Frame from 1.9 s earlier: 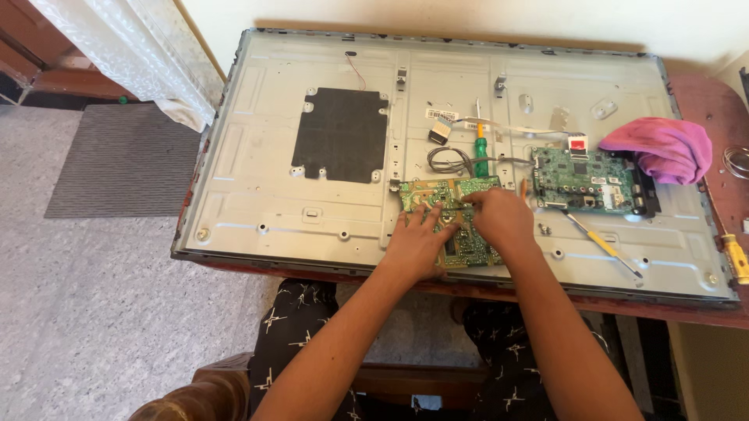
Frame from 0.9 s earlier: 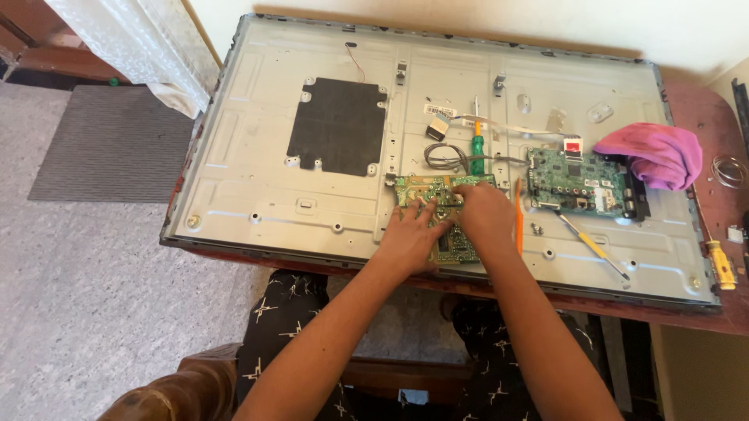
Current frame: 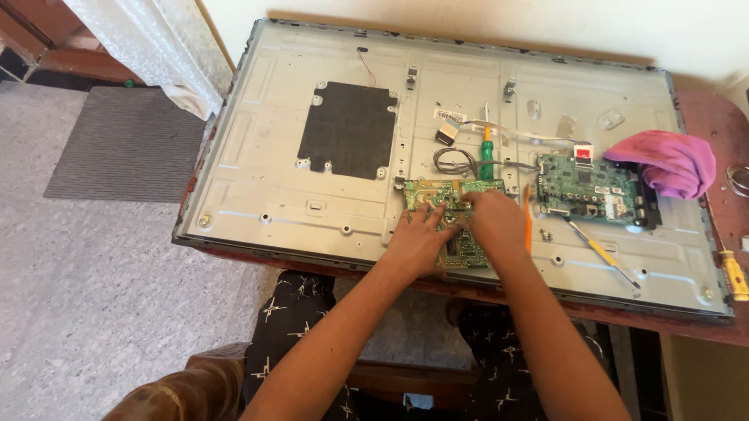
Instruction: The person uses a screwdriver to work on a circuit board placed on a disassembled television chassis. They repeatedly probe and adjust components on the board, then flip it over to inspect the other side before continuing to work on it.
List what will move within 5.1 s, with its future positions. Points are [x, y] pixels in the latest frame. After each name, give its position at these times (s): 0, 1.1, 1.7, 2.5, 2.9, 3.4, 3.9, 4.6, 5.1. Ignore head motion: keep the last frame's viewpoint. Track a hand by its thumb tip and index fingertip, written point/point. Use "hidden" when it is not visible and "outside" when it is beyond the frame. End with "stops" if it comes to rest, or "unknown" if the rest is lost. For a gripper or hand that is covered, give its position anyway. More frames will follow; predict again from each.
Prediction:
orange toothbrush: [528, 219] [528, 219] [528, 219] [528, 219] [528, 219] [528, 219] [528, 219] [455, 224] [454, 227]
small dark-handled metal blade tool: hidden hidden hidden hidden [511, 203] [536, 203] [534, 217] hidden hidden
left hand: [440, 277]/[460, 224] [438, 277]/[460, 222] [494, 273]/[506, 222] [474, 251]/[490, 242] [414, 214]/[406, 200] [422, 225]/[407, 213] [423, 226]/[408, 220] stops
right hand: [460, 224]/[465, 200] [470, 220]/[463, 198] [554, 256]/[553, 262] [503, 202]/[490, 192] [513, 213]/[513, 207] [533, 216]/[538, 213] [527, 239]/[539, 228] [466, 249]/[453, 223] [470, 252]/[454, 225]

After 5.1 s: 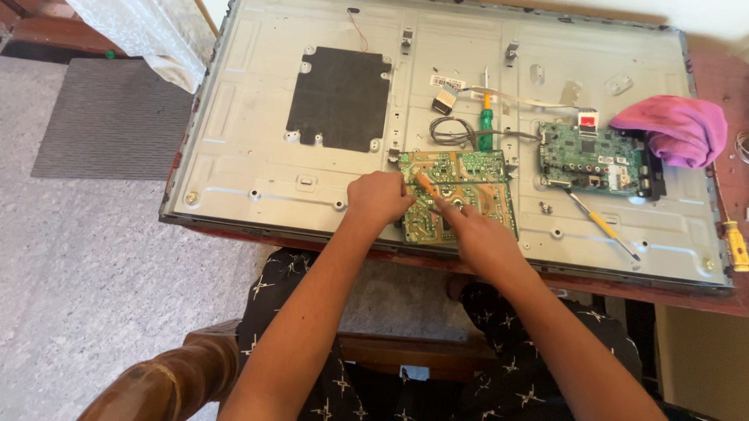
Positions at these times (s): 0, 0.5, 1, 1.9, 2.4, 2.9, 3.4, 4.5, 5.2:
orange toothbrush: [446, 205] [447, 196] [469, 205] [455, 209] [467, 205] [464, 209] [470, 204] [482, 188] [500, 175]
small dark-handled metal blade tool: hidden hidden hidden hidden hidden [461, 214] [465, 209] hidden [499, 180]
right hand: [464, 228]/[448, 200] [466, 213]/[451, 192] [476, 216]/[474, 210] [462, 226]/[446, 201] [473, 215]/[459, 193] [473, 221]/[455, 199] [478, 218]/[460, 194] [492, 203]/[481, 185] [506, 193]/[498, 168]

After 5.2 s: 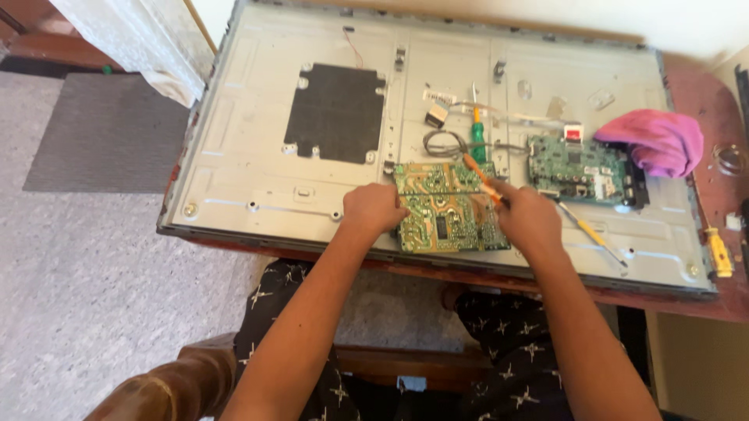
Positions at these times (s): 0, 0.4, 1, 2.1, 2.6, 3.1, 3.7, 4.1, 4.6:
orange toothbrush: [490, 186] [445, 208] [437, 204] [506, 184] [491, 190] [484, 187] [468, 187] [489, 199] [478, 199]
small dark-handled metal blade tool: [491, 193] [448, 213] [434, 210] hidden [484, 194] [477, 190] [463, 188] [483, 203] [473, 201]
right hand: [499, 205]/[491, 181] [461, 228]/[445, 201] [445, 219]/[435, 194] [505, 195]/[504, 171] [490, 201]/[482, 179] [482, 199]/[476, 178] [463, 200]/[459, 178] [486, 214]/[481, 188] [482, 213]/[470, 188]

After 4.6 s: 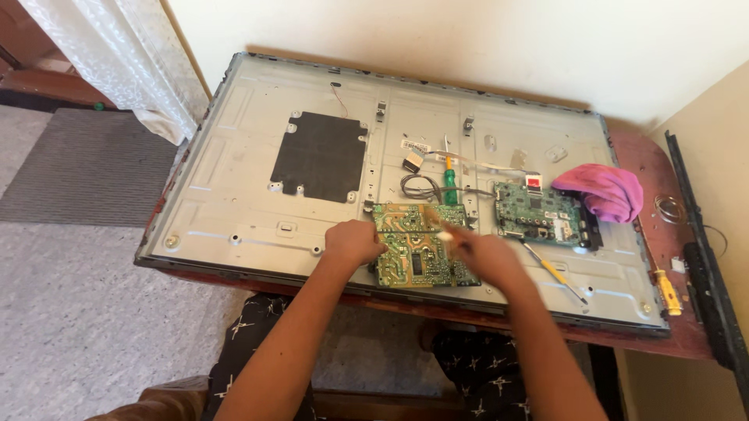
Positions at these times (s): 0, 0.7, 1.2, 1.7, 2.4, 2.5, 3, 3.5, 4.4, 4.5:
orange toothbrush: [452, 235] [462, 231] [455, 232] [451, 228] [455, 230] [449, 226] [439, 225] [432, 224] [419, 221] [418, 219]
small dark-handled metal blade tool: [447, 237] [456, 237] [450, 237] [448, 233] [456, 237] [446, 231] [437, 231] [430, 231] [417, 231] [416, 231]
left hand: [385, 251]/[373, 247] [410, 218]/[397, 210] [509, 277]/[499, 204] [414, 233]/[389, 165] [379, 189]/[344, 118] [382, 192]/[347, 120] [419, 213]/[385, 132] [473, 231]/[455, 168] [409, 259]/[405, 221] [408, 260]/[404, 223]
right hand: [456, 249]/[445, 225] [462, 246]/[460, 220] [456, 254]/[452, 227] [452, 246]/[447, 218] [458, 251]/[453, 222] [451, 244]/[446, 214] [442, 244]/[435, 217] [436, 240]/[433, 211] [422, 239]/[418, 214] [422, 239]/[417, 213]

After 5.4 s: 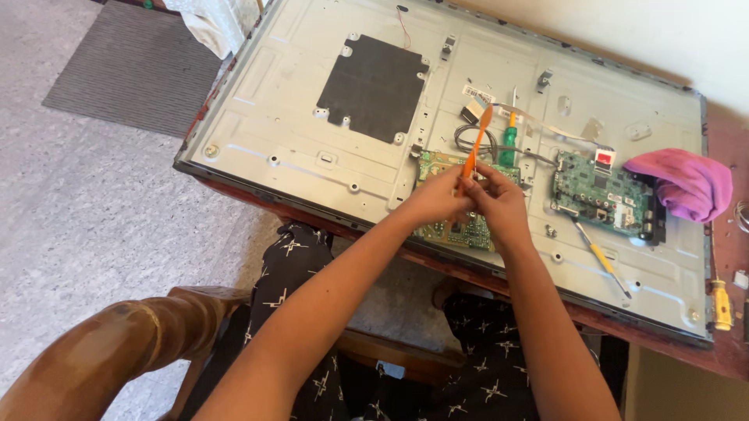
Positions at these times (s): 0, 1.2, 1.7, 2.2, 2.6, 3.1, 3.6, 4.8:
orange toothbrush: [473, 157] [426, 162] stops
left hand: [474, 199]/[474, 171] [429, 228]/[425, 173] stops
right hand: [470, 181]/[472, 165] [487, 186]/[477, 177] [490, 187]/[479, 179] [491, 191]/[477, 182] [493, 192]/[478, 183] [490, 191]/[480, 178] stops

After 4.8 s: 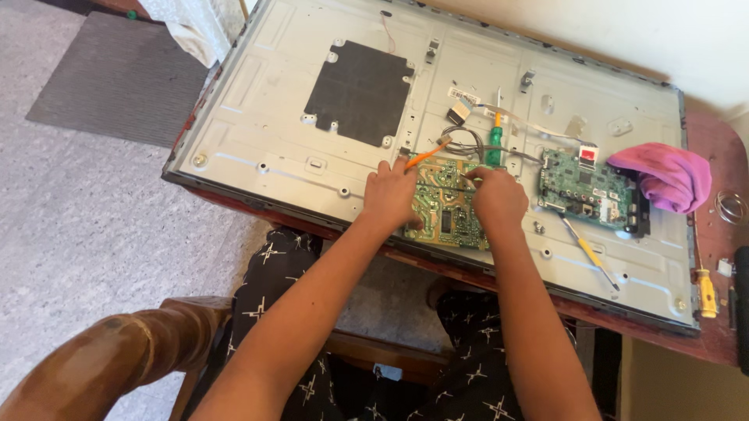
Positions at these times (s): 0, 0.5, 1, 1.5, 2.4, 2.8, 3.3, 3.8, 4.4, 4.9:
orange toothbrush: [413, 161] [414, 162] [414, 161] [416, 161] [429, 150] [451, 166] [474, 176] [531, 215] [523, 221] [523, 221]
small dark-handled metal blade tool: hidden hidden hidden hidden [522, 204] [514, 233] stops
left hand: [417, 231]/[411, 176] [417, 229]/[412, 174] [417, 230]/[411, 178] [418, 230]/[412, 176] [435, 193]/[434, 155] [440, 212]/[456, 173] [449, 236]/[472, 201] [422, 208]/[429, 180] [421, 211]/[407, 176] [411, 214]/[406, 184]
right hand: [480, 185]/[469, 179] [479, 181]/[469, 174] [479, 185]/[467, 178] [482, 190]/[468, 181] [525, 211]/[526, 196] [518, 210]/[527, 192] [477, 174]/[476, 170] [526, 210]/[539, 204] [503, 208]/[515, 195] [534, 220]/[542, 216]

